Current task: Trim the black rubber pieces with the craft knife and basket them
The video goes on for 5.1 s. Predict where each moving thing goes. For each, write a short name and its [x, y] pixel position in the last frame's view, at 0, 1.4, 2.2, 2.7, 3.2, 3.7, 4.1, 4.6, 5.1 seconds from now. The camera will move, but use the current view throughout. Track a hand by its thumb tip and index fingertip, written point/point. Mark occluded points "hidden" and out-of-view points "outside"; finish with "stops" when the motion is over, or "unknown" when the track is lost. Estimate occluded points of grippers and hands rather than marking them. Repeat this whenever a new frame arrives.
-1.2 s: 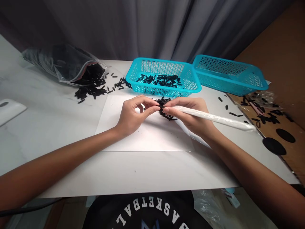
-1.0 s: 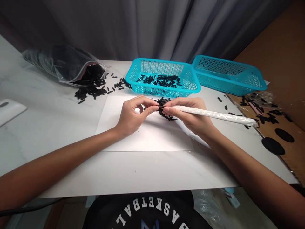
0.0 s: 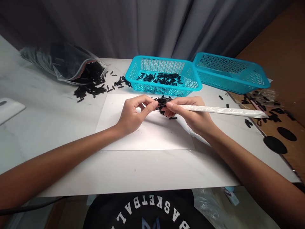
craft knife with white wrapped handle: [213, 110] [195, 125] [201, 121] [203, 122] [208, 129] [224, 144] [216, 136] [214, 134] [214, 134]
small black rubber piece: [161, 104] [160, 108] [160, 107] [163, 111] [162, 113] [166, 117] [168, 120] [171, 125] [171, 127]
left hand: [157, 103]/[156, 109] [157, 108]/[156, 102] [160, 109]/[159, 105] [163, 112]/[162, 109] [165, 117]/[159, 115] [165, 122]/[163, 121] [161, 124]/[160, 129] unknown
right hand: [166, 106]/[166, 114] [162, 109]/[159, 109] [162, 110]/[162, 110] [161, 113]/[163, 112] [162, 114]/[163, 115] [165, 117]/[165, 121] [169, 120]/[166, 125] [171, 124]/[168, 129] [173, 125]/[169, 129]

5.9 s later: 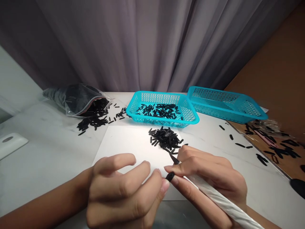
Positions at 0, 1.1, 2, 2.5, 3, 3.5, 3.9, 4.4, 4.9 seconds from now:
craft knife with white wrapped handle: [217, 198] [217, 199] [275, 135] [214, 160] [190, 167] [197, 168] [205, 166] [212, 160] [220, 163]
small black rubber piece: hidden hidden hidden hidden [153, 147] [158, 144] [160, 147] stops
right hand: [175, 175]/[167, 180] [174, 172]/[166, 178] [247, 97]/[229, 108] [169, 137]/[168, 143] [160, 145]/[159, 146] [162, 145]/[160, 139] [162, 149]/[158, 145] [165, 147]/[161, 149] [166, 148]/[165, 149]

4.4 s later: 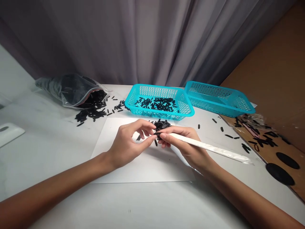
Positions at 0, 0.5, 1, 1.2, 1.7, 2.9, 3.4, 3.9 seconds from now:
craft knife with white wrapped handle: [203, 146] [210, 147] [196, 139] [194, 141] [197, 141] [208, 143] [208, 143] [211, 143]
small black rubber piece: [158, 134] [159, 135] [164, 142] [165, 145] [166, 146] [162, 140] stops
left hand: [156, 137]/[155, 130] [156, 136]/[156, 136] [161, 144]/[160, 143] [161, 146]/[160, 146] [161, 146]/[163, 148] [156, 139]/[156, 147] [155, 139]/[155, 148] [155, 138]/[154, 150]
right hand: [162, 136]/[158, 138] [163, 136]/[162, 137] [166, 142]/[165, 142] [167, 145]/[165, 144] [166, 147]/[168, 146] [166, 141]/[166, 141] [165, 138]/[165, 142] [163, 139]/[165, 145]

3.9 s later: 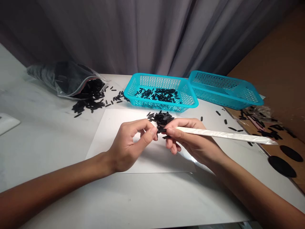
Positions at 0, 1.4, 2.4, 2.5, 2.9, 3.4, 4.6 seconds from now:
craft knife with white wrapped handle: [218, 134] [220, 142] [214, 133] [213, 132] [221, 133] [238, 176] [214, 180]
left hand: [156, 129]/[155, 142] [161, 130]/[160, 140] [163, 139]/[169, 129] [163, 139]/[170, 128] [162, 136]/[166, 128] [161, 130]/[160, 124] [157, 129]/[158, 126]
right hand: [165, 130]/[166, 137] [162, 128]/[162, 131] [165, 131]/[168, 138] [164, 132]/[167, 138] [170, 119]/[166, 131] [173, 140]/[176, 140] [174, 136]/[173, 145]

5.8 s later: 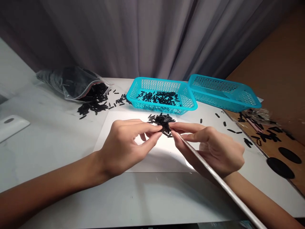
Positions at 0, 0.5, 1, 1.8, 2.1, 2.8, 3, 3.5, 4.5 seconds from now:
craft knife with white wrapped handle: [215, 176] [216, 181] [211, 179] [228, 178] [233, 172] [236, 174] [235, 174] [266, 141] [208, 144]
left hand: [159, 133]/[165, 131] [165, 132]/[164, 130] [164, 131]/[162, 132] [165, 133]/[166, 131] [163, 132]/[165, 131] [163, 133]/[164, 132] [164, 133]/[164, 131] [158, 131]/[156, 128] [155, 134]/[162, 128]
right hand: [175, 134]/[182, 146] [170, 137]/[181, 152] [174, 137]/[180, 152] [170, 133]/[165, 134] [169, 133]/[166, 132] [168, 134]/[169, 132] [169, 133]/[170, 131] [212, 108]/[216, 108] [161, 130]/[158, 129]

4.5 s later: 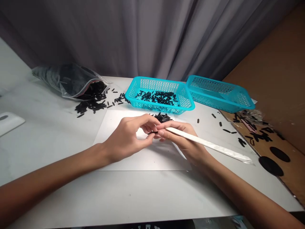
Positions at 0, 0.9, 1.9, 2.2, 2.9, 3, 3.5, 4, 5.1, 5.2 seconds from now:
craft knife with white wrapped handle: [204, 143] [220, 156] [229, 163] [230, 163] [233, 164] [234, 165] [236, 167] [235, 161] [229, 117] [220, 122]
small black rubber piece: [154, 132] [161, 130] [163, 129] [163, 130] [168, 128] [169, 128] [170, 127] hidden hidden hidden
small black rubber piece: hidden hidden hidden hidden [154, 124] [152, 123] [149, 122] [147, 124] [158, 125] [157, 128]
left hand: [153, 133]/[160, 127] [158, 131]/[159, 130] [159, 131]/[158, 130] [160, 130]/[160, 129] [156, 125]/[156, 124] [153, 124]/[155, 123] [148, 123]/[159, 122] [151, 122]/[163, 124] [158, 128]/[157, 119] [159, 131]/[158, 121]
right hand: [160, 129]/[157, 128] [163, 134]/[165, 129] [166, 133]/[167, 129] [167, 134]/[168, 131] [169, 131]/[171, 130] [170, 129]/[171, 128] [173, 127]/[174, 129] [171, 126]/[171, 134] [183, 97]/[176, 100] [182, 101]/[172, 106]

